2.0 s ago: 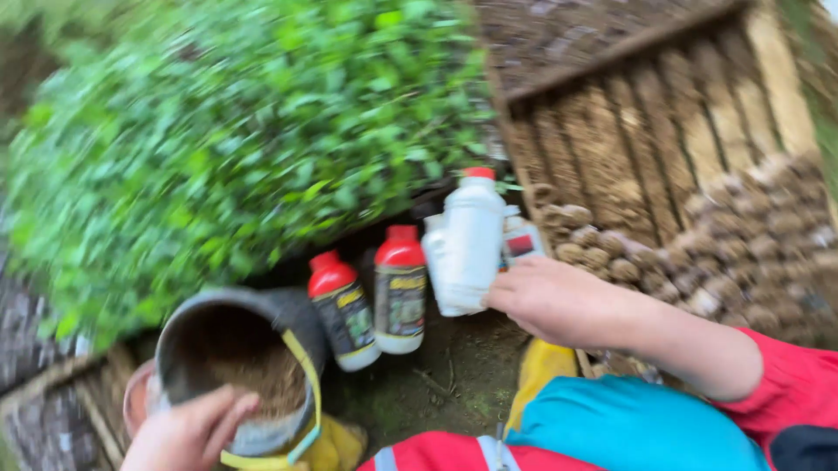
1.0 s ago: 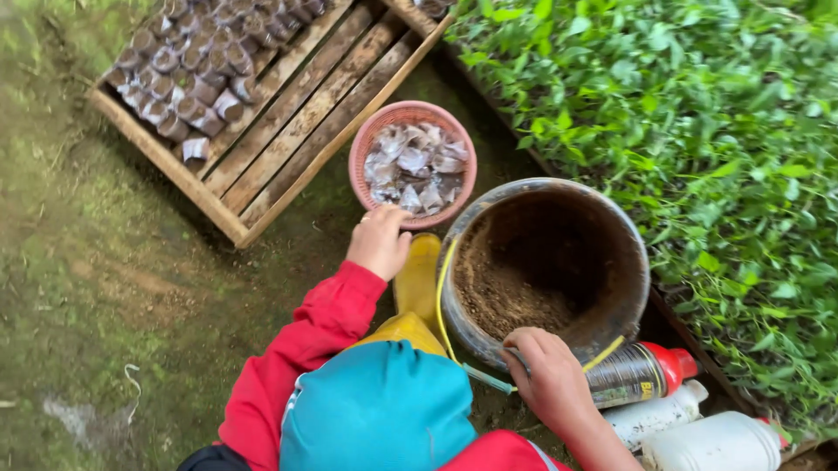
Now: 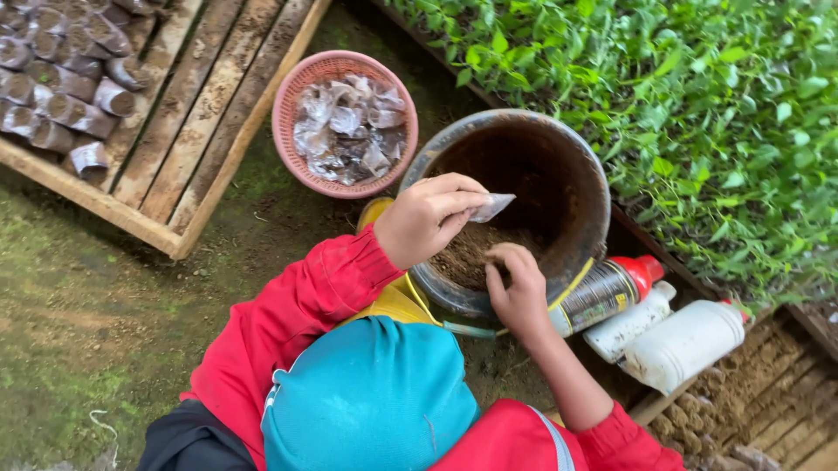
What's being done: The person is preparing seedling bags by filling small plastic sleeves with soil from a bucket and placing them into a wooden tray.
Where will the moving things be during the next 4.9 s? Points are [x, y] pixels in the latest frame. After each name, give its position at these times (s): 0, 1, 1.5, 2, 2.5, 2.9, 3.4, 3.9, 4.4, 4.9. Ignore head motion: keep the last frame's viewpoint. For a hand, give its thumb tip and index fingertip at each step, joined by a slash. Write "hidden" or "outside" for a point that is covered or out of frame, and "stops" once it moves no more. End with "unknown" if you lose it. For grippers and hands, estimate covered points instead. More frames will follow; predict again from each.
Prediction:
left hand: [473, 205]/[486, 203] [470, 221]/[479, 210] [472, 224]/[479, 210] [470, 227]/[478, 207] [473, 225]/[483, 208] [472, 221]/[485, 208] [473, 221]/[482, 204] [476, 223]/[488, 206] [473, 227]/[496, 179] [486, 224]/[496, 194]
right hand: [492, 263]/[487, 253] [493, 233]/[499, 213] [489, 234]/[492, 215] [487, 239]/[484, 214] [474, 269]/[474, 243] [499, 230]/[495, 218] [502, 228]/[493, 201] [483, 215]/[487, 199] [493, 215]/[493, 201] [491, 230]/[496, 205]

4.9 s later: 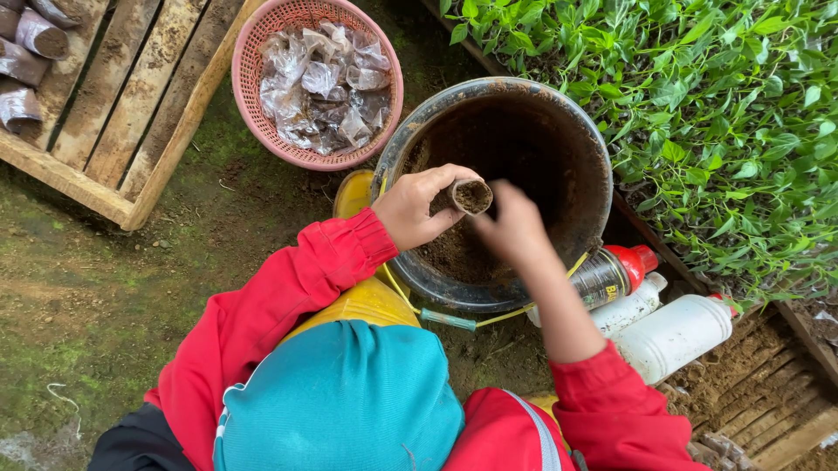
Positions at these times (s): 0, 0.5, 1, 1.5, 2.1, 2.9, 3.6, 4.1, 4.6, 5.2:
right hand: [476, 214]/[483, 187] [496, 226]/[495, 201] [490, 222]/[470, 194] [508, 240]/[473, 208] [520, 226]/[474, 205] [483, 233]/[471, 229] [489, 212]/[460, 184] [508, 240]/[466, 206] [524, 229]/[473, 201] [448, 250]/[446, 243]

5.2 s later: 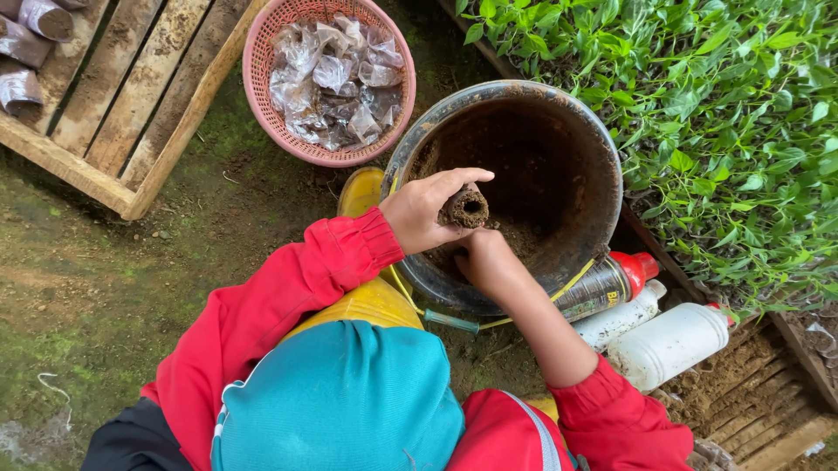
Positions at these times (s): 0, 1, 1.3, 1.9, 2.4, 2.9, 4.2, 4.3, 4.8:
left hand: [479, 222]/[495, 169] [476, 224]/[495, 169] [472, 224]/[490, 162] [468, 225]/[479, 133] [463, 229]/[481, 144] stops
right hand: [454, 253]/[453, 246] [505, 226]/[476, 196] [508, 250]/[475, 177] [484, 252]/[469, 175] [455, 260]/[443, 247] [500, 225]/[492, 209] [502, 254]/[502, 183] [505, 247]/[500, 190] [497, 233]/[486, 220]

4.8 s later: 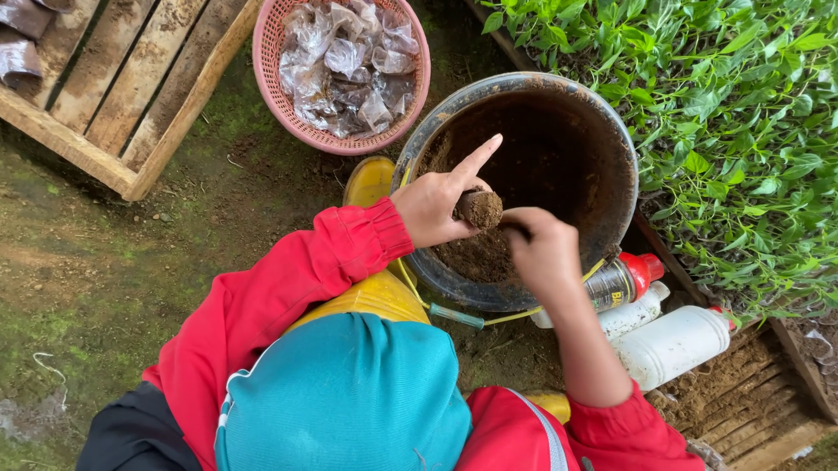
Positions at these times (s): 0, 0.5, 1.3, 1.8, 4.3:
small clear plastic seedling sleeve: [479, 208] [471, 207] [472, 209] [482, 218] [689, 413]
right hand: [506, 229]/[496, 215] [504, 220]/[484, 198] [504, 253]/[490, 190] [476, 240]/[484, 188] [665, 414]/[684, 407]

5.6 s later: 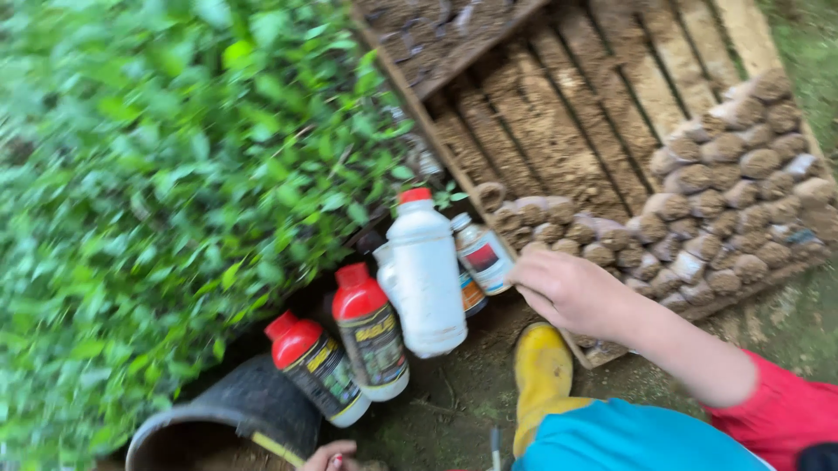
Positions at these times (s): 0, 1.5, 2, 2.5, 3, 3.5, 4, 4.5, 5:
left hand: [332, 466]/[344, 442] outside outside outside outside outside outside outside outside
right hand: [521, 288]/[510, 284] outside outside outside outside outside outside [292, 469]/[276, 448] outside

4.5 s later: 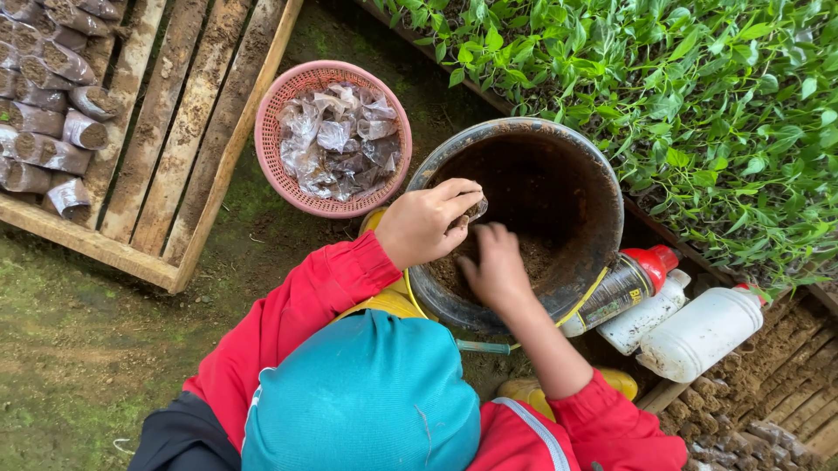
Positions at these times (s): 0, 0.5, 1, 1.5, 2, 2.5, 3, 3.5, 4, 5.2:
small clear plastic seedling sleeve: [473, 209] [472, 209] [470, 210] [476, 203] [473, 207] [474, 205] [473, 212] [475, 208] [480, 212] [478, 225]
left hand: [463, 221]/[479, 195] [462, 221]/[478, 196] [460, 223]/[479, 196] [459, 223]/[484, 195] [460, 222]/[481, 193] [462, 222]/[481, 193] [461, 224]/[479, 195] [464, 224]/[483, 197] [463, 230]/[495, 183] [469, 238]/[488, 188]
right hand: [464, 260]/[473, 232] [489, 240]/[489, 219] [484, 238]/[483, 203] [477, 252]/[484, 230] [488, 233]/[487, 228] [525, 194]/[507, 199] [493, 227]/[485, 197] [475, 213]/[489, 187] [487, 217]/[500, 190] [469, 267]/[472, 261]

